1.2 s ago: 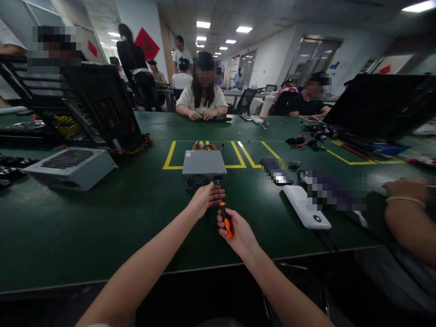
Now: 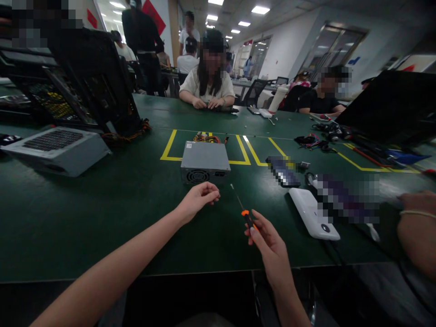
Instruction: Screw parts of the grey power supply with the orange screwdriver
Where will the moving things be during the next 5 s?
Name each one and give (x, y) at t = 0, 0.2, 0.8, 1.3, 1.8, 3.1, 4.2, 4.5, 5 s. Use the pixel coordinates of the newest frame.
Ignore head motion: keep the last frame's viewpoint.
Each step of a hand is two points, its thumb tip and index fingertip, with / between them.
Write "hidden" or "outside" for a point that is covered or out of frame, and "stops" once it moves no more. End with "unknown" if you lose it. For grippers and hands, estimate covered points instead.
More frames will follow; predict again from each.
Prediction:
orange and black screwdriver: (249, 223) (257, 232) (251, 240) (256, 247) (235, 254) (225, 234) (220, 213) stops
small silver screw: hidden hidden (210, 201) (210, 207) (212, 205) (217, 189) (215, 175) stops
left hand: (221, 195)/(220, 194) (211, 196)/(210, 193) (210, 204)/(214, 192) (210, 209)/(214, 196) (212, 208)/(214, 202) (217, 186)/(217, 189) (209, 180)/(216, 178) stops
right hand: (252, 229)/(253, 215) (257, 241)/(260, 232) (253, 246)/(253, 241) (255, 260)/(252, 251) (236, 263)/(237, 252) (224, 224)/(221, 225) (219, 204)/(215, 205) stops

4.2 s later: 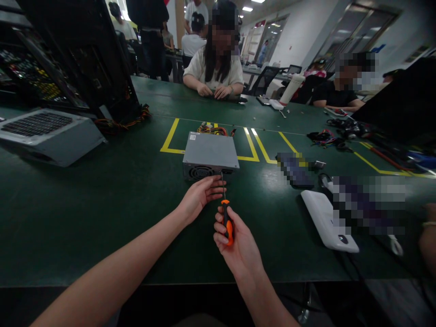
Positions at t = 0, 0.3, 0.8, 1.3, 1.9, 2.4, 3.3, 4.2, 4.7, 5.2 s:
left hand: (215, 179)/(222, 177) (214, 177)/(221, 174) (215, 181)/(221, 175) (228, 176)/(230, 173) (238, 176)/(234, 176) (233, 174)/(229, 174) (215, 171)/(220, 164) stops

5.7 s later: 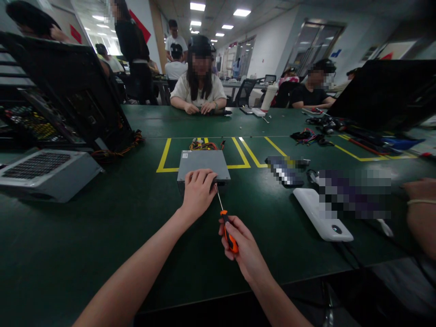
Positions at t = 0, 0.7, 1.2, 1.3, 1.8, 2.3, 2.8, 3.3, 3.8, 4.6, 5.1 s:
orange and black screwdriver: (228, 228) (234, 220) (229, 227) (228, 227) (225, 225) (227, 220) (228, 221) (229, 221) (228, 223) (247, 221) (246, 214)
left hand: (215, 184)/(218, 176) (210, 185)/(214, 177) (209, 191)/(212, 189) (210, 190)/(213, 189) (211, 189)/(214, 188) (216, 188)/(217, 192) (216, 188)/(218, 189) (216, 188)/(218, 188) (216, 192)/(218, 188) (208, 196)/(210, 192) (215, 198)/(217, 191)
right hand: (225, 221)/(222, 222) (231, 215)/(228, 216) (227, 220)/(222, 222) (225, 219)/(222, 221) (226, 217)/(220, 218) (226, 224)/(221, 210) (229, 226)/(222, 217) (226, 226)/(223, 213) (226, 228)/(223, 215) (247, 226)/(243, 217) (248, 216)/(244, 206)

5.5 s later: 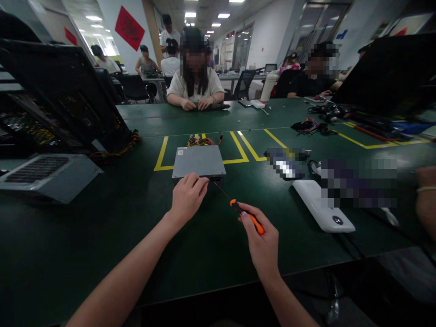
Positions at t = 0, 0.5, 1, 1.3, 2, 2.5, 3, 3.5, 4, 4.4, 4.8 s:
orange and black screwdriver: (243, 213) (239, 206) (240, 208) (241, 211) (228, 224) (230, 227) (236, 245) (230, 251) (227, 244) (223, 242) (220, 228)
left hand: (206, 183)/(207, 181) (209, 193)/(213, 185) (214, 193)/(219, 180) (214, 198)/(219, 187) (196, 198)/(199, 194) (200, 197)/(202, 197) (203, 189)/(204, 188) (202, 194)/(206, 194) (201, 193)/(205, 194) (209, 192)/(211, 194) (208, 194)/(210, 193)
right hand: (244, 213)/(240, 204) (241, 210)/(237, 200) (241, 210)/(237, 201) (244, 211)/(239, 203) (229, 226)/(222, 218) (230, 232)/(225, 222) (235, 252)/(229, 241) (230, 258)/(223, 248) (226, 251)/(221, 237) (219, 234)/(219, 225) (216, 217)/(217, 212)

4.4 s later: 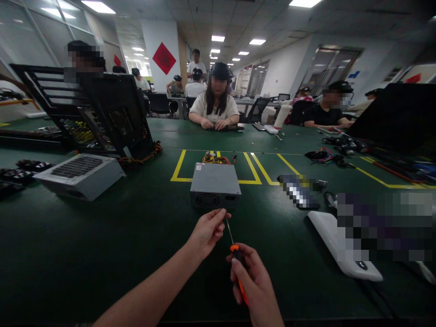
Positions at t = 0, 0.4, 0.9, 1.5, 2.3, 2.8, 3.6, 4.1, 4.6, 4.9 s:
orange and black screwdriver: (238, 266) (236, 250) (234, 247) (233, 245) (239, 247) (245, 251) (235, 267) (232, 266) (237, 261) (234, 250)
small silver screw: (226, 213) (225, 201) (224, 201) (225, 200) hidden hidden (214, 212) (213, 209) (226, 209) (224, 202)
left hand: (226, 211)/(227, 213) (224, 212)/(226, 212) (224, 215)/(226, 212) (221, 210)/(223, 205) (211, 207)/(212, 203) (214, 217)/(219, 213) (213, 209)/(216, 208) (214, 209)/(216, 211) (218, 209)/(225, 213) (219, 211)/(225, 215)
right hand: (234, 256)/(233, 246) (233, 238)/(232, 233) (232, 234)/(230, 230) (231, 232)/(230, 229) (236, 237)/(236, 237) (244, 242)/(242, 241) (232, 256)/(229, 258) (230, 255)/(227, 256) (238, 246)/(227, 247) (235, 236)/(227, 237)

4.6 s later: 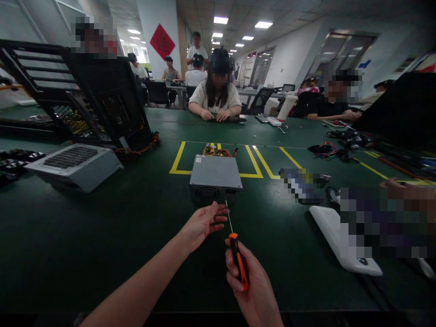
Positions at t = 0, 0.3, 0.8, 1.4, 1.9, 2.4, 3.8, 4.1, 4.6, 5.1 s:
orange and black screwdriver: (237, 255) (235, 244) (233, 237) (228, 235) (229, 237) (228, 238) (219, 236) stops
small silver screw: (226, 203) (225, 196) (224, 192) (225, 190) hidden hidden hidden hidden hidden hidden
left hand: (218, 202)/(225, 207) (219, 205)/(225, 208) (221, 208)/(224, 209) (223, 213)/(229, 212) (217, 206)/(220, 203) (194, 190)/(200, 181) (201, 196)/(208, 195) (198, 199)/(204, 197) (200, 203)/(205, 202) (201, 204)/(203, 202)
right hand: (238, 241)/(227, 241) (235, 230)/(228, 231) (233, 225)/(227, 226) (229, 225)/(224, 222) (229, 227)/(223, 225) (228, 226)/(221, 226) (220, 222)/(212, 222) (220, 223)/(212, 224) (219, 222)/(211, 222) (219, 223)/(215, 225)

